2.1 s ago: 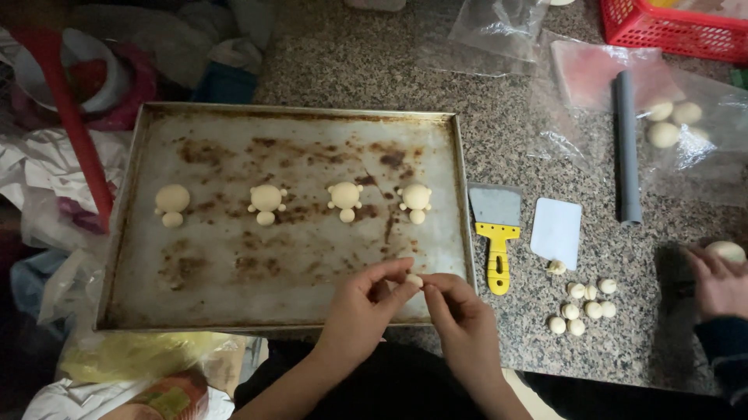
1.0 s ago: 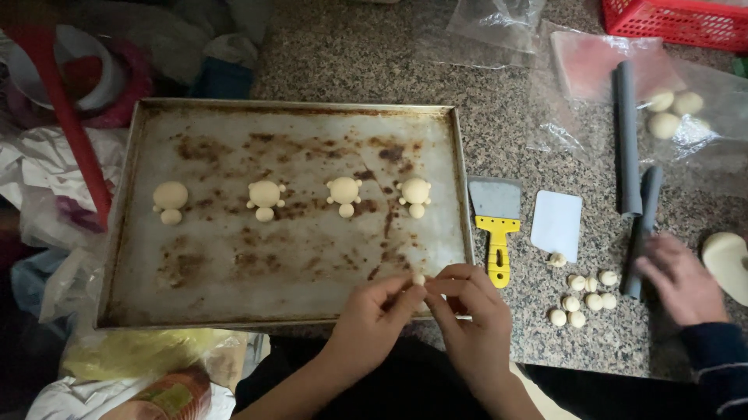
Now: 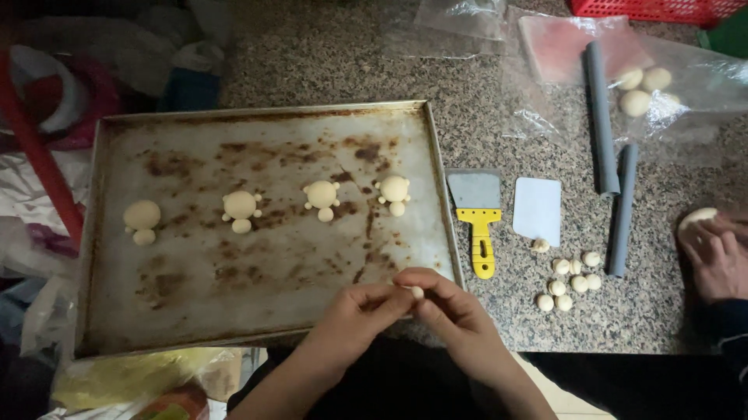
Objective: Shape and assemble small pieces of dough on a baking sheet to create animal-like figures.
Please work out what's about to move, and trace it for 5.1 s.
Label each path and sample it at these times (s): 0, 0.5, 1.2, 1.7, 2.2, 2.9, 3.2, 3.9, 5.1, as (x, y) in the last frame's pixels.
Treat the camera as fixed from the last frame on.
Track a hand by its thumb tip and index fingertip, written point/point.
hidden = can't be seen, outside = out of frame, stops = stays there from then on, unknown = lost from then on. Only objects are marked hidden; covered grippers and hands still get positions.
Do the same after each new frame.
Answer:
small dough piece: (416, 292) (420, 297) (434, 286) (412, 288) (416, 295) (388, 276) (180, 216) hidden hidden
left hand: (412, 295)/(425, 295) (405, 298)/(401, 319) (377, 274)/(348, 296) (409, 289)/(414, 287) (413, 294)/(423, 297) (390, 291)/(392, 264) (182, 222)/(183, 216) (128, 207)/(145, 199) (361, 297)/(362, 301)
right hand: (419, 303)/(400, 281) (418, 298)/(413, 299) (430, 290)/(424, 280) (411, 302)/(405, 273) (412, 304)/(403, 285) (397, 318)/(396, 275) (398, 314)/(394, 275) (397, 309)/(384, 282) (561, 303)/(558, 303)

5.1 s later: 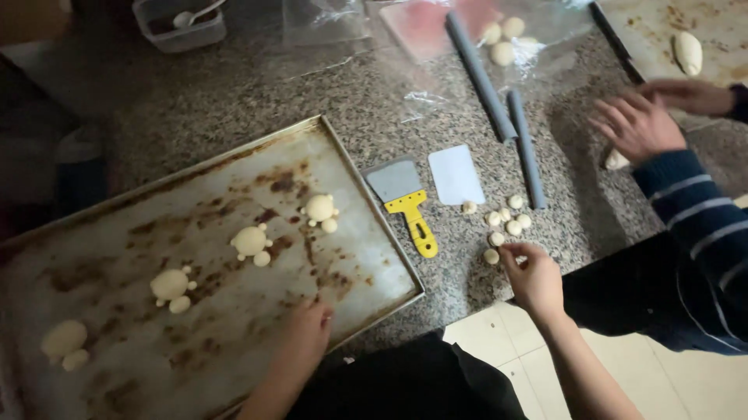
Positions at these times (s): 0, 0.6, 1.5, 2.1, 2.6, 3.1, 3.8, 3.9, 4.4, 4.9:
small dough piece: hidden hidden (365, 328) (363, 321) (392, 277) (363, 296) (363, 305) (360, 303) (360, 308) (359, 314)
small dough ball: (491, 255) (489, 254) (432, 286) (376, 318) hidden hidden hidden hidden hidden hidden
left hand: (330, 319)/(332, 322) (358, 317)/(357, 315) (365, 329)/(374, 318) (363, 323)/(371, 333) (324, 314)/(328, 294) (357, 303)/(360, 290) (358, 305)/(359, 303) (354, 303)/(356, 303) (355, 311)/(355, 303) (352, 313)/(350, 300)
right hand: (501, 251)/(501, 252) (483, 255)/(490, 257) (366, 336)/(355, 317) (375, 318)/(374, 318) (387, 287)/(387, 263) (372, 306)/(356, 290) (368, 311)/(357, 301) (366, 310)/(352, 300) (368, 309)/(353, 304) (366, 317)/(364, 314)

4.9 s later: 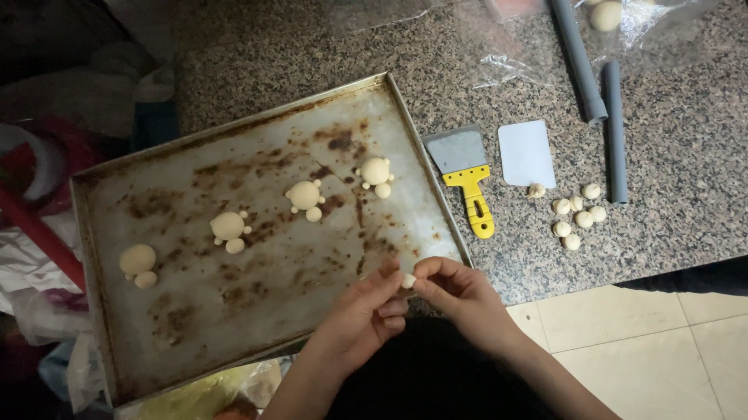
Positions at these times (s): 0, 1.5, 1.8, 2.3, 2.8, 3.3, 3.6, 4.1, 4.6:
small dough piece: (408, 281) (410, 274) (406, 275) (409, 273) (396, 269) (407, 278) (405, 282) (247, 274) (150, 269)
left hand: (399, 279)/(399, 266) (408, 278)/(413, 266) (405, 281)/(404, 263) (401, 278)/(401, 308) (398, 275)/(411, 281) (405, 281)/(404, 299) (401, 278)/(406, 298) (370, 282)/(377, 263) (157, 267)/(141, 259)
right hand: (416, 285)/(414, 282) (415, 279)/(412, 278) (415, 280)/(407, 278) (411, 282)/(414, 277) (417, 278)/(411, 258) (417, 282)/(396, 271) (411, 288)/(400, 274) (404, 310)/(397, 261) (406, 299)/(398, 265)

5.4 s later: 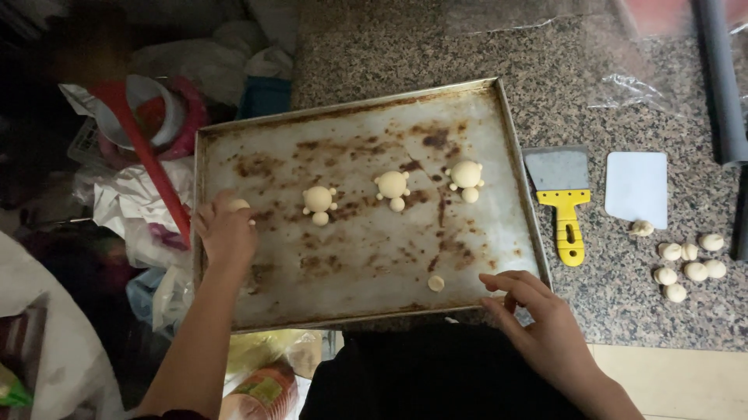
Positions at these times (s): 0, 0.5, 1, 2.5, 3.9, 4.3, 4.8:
small dough ball: (436, 282) (436, 282) (436, 282) (474, 302) (464, 291) hidden hidden
tiny dough bead: hidden hidden hidden hidden (551, 274) (505, 285) (502, 281)
left hand: (249, 229)/(259, 217) (253, 226)/(252, 218) (249, 230)/(254, 226) (477, 309)/(484, 301) (471, 294)/(471, 302) (434, 270)/(435, 266) (495, 279)/(499, 269)
right hand: (488, 306)/(481, 282) (485, 306)/(477, 283) (485, 307)/(477, 285) (480, 317)/(470, 288) (546, 275)/(541, 277) (503, 288)/(515, 285) (500, 291)/(495, 269)

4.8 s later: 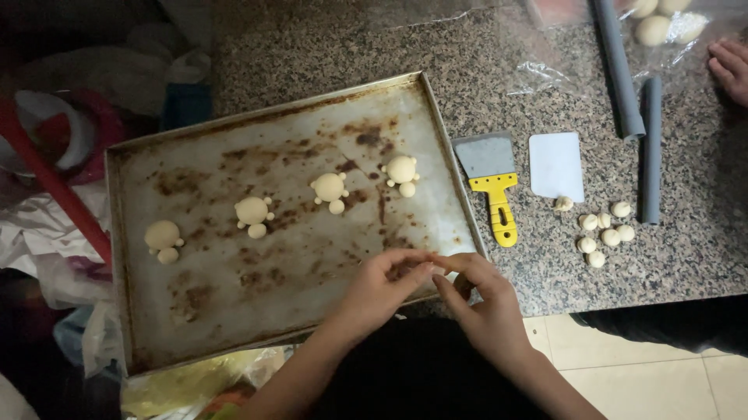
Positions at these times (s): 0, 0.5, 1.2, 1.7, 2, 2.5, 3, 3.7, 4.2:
tiny dough bead: (437, 270) (429, 278) (428, 273) (427, 277) (425, 274) (429, 278) (424, 271) (429, 270) (422, 267)
left hand: (431, 268)/(435, 258) (423, 269)/(425, 254) (420, 272)/(415, 264) (418, 270)/(428, 289) (422, 277)/(416, 270) (421, 275)/(416, 276) (422, 273)/(427, 258) (433, 282)/(438, 282) (426, 272)/(411, 303)
right hand: (436, 279)/(429, 259) (429, 288)/(426, 276) (439, 278)/(425, 272) (434, 283)/(433, 287) (434, 281)/(425, 273) (433, 283)/(422, 283) (444, 270)/(428, 278) (431, 281)/(438, 283) (446, 273)/(434, 257)

